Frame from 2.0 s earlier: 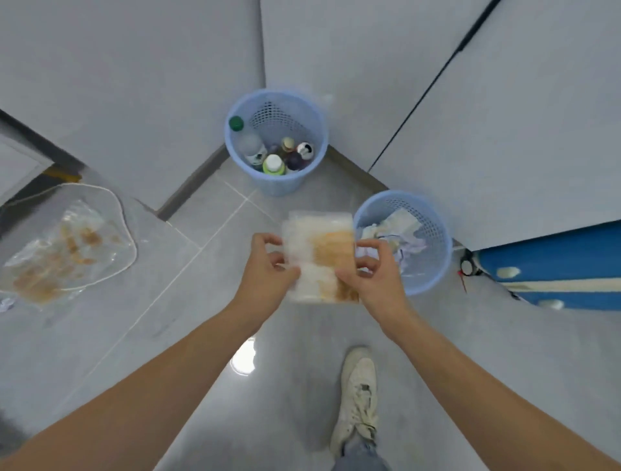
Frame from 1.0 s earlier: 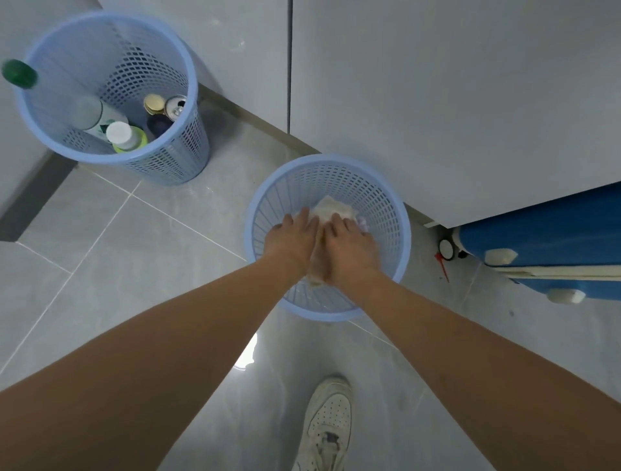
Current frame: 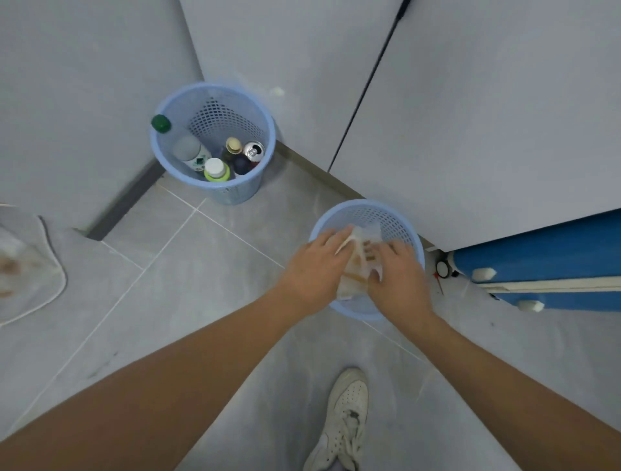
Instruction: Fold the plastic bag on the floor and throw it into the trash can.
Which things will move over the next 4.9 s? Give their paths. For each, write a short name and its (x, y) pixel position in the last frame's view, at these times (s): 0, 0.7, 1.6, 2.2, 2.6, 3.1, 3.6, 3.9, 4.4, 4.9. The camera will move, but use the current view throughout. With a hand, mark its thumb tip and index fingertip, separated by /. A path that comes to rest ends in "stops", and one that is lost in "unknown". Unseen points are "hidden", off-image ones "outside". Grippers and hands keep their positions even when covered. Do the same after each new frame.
clear plastic bag with orange print: (17, 272) (17, 272) (17, 286) (26, 324) outside outside outside outside outside outside
left hand: (329, 276)/(347, 246) outside outside outside outside outside outside outside outside outside
right hand: (377, 276)/(374, 256) outside outside (19, 327)/(21, 329) outside outside outside outside outside outside

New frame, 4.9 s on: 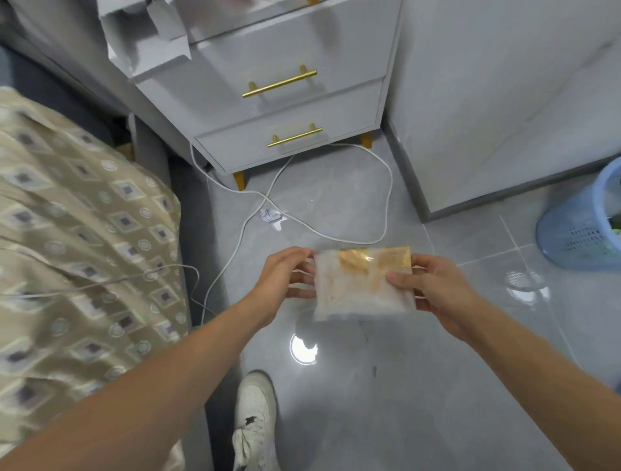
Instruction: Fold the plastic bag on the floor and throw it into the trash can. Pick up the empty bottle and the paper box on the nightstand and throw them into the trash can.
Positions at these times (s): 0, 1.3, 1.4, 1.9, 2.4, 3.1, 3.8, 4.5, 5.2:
clear plastic bag with orange print: (363, 283) outside outside outside outside outside outside stops
small crumpled paper scrap: (271, 215) (565, 305) outside outside hidden hidden hidden hidden hidden
left hand: (308, 258)/(315, 261) (604, 321)/(607, 318) outside outside outside outside outside outside outside
right hand: (387, 276)/(387, 267) outside outside outside outside outside outside outside outside

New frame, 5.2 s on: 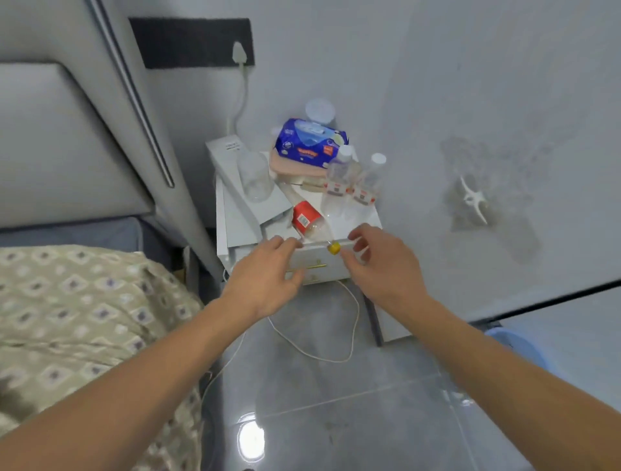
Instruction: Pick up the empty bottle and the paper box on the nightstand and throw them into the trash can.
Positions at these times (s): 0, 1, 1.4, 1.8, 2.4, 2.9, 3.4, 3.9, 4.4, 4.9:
clear bottle with white cap: (339, 180) (351, 172) (390, 253) (528, 377) (571, 362) (532, 364) hidden hidden hidden hidden
clear bottle with white cap: (368, 186) (373, 185) (413, 283) (531, 409) (555, 379) (513, 377) (526, 378) stops
left hand: (303, 266)/(300, 244) (358, 169)/(348, 158) (390, 249)/(378, 231) (502, 377)/(501, 358) (552, 358)/(555, 348) (514, 379)/(523, 363) (549, 379)/(545, 362) (459, 325)/(453, 299) (288, 205)/(285, 182) (276, 173)/(259, 147)
right hand: (343, 249)/(349, 239) (373, 174)/(385, 167) (433, 290)/(449, 281) (567, 434)/(589, 436) (591, 393)/(606, 395) (536, 395)/(547, 379) (559, 386)/(569, 389) (481, 345)/(488, 343) (328, 238)/(337, 221) (326, 239)/(331, 223)

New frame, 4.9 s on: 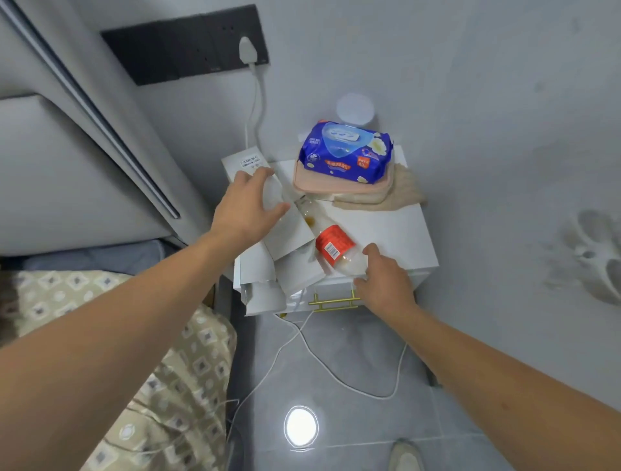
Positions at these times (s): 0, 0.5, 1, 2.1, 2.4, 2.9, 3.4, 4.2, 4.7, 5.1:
clear plastic cup: (273, 194) (319, 222) outside outside outside outside stops
red-label bottle with yellow cap: (335, 244) (371, 263) outside outside outside outside outside stops
long white paper box: (274, 209) (274, 209) (274, 209) (274, 209) (274, 209) (274, 209) (274, 209) (260, 207) (277, 210) (299, 237)
long white paper box: (257, 267) (257, 267) (257, 267) (257, 267) (257, 267) (257, 267) (257, 267) (246, 247) (255, 234) (247, 256)
left hand: (290, 202)/(271, 169) (351, 235)/(326, 197) outside outside outside outside outside (252, 268)/(242, 242) (287, 255)/(251, 244) (275, 294)/(235, 276)
right hand: (358, 279)/(366, 257) (407, 281)/(411, 265) outside outside outside outside outside (248, 240)/(274, 201) (282, 252)/(292, 200) (300, 292)/(317, 232)

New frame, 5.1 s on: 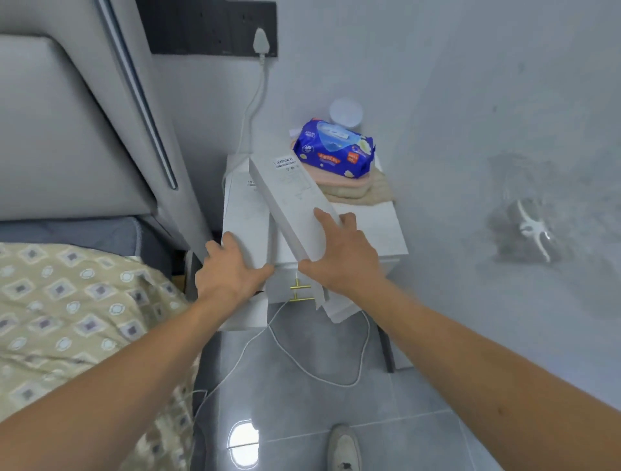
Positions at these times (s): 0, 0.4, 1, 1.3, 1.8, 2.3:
long white paper box: (299, 214) (369, 322) outside outside outside outside
long white paper box: (247, 228) (269, 336) outside outside outside outside
left hand: (272, 265)/(232, 248) (288, 378)/(249, 327) outside outside outside outside
right hand: (302, 260)/(319, 208) (361, 388)/(392, 315) outside outside outside outside

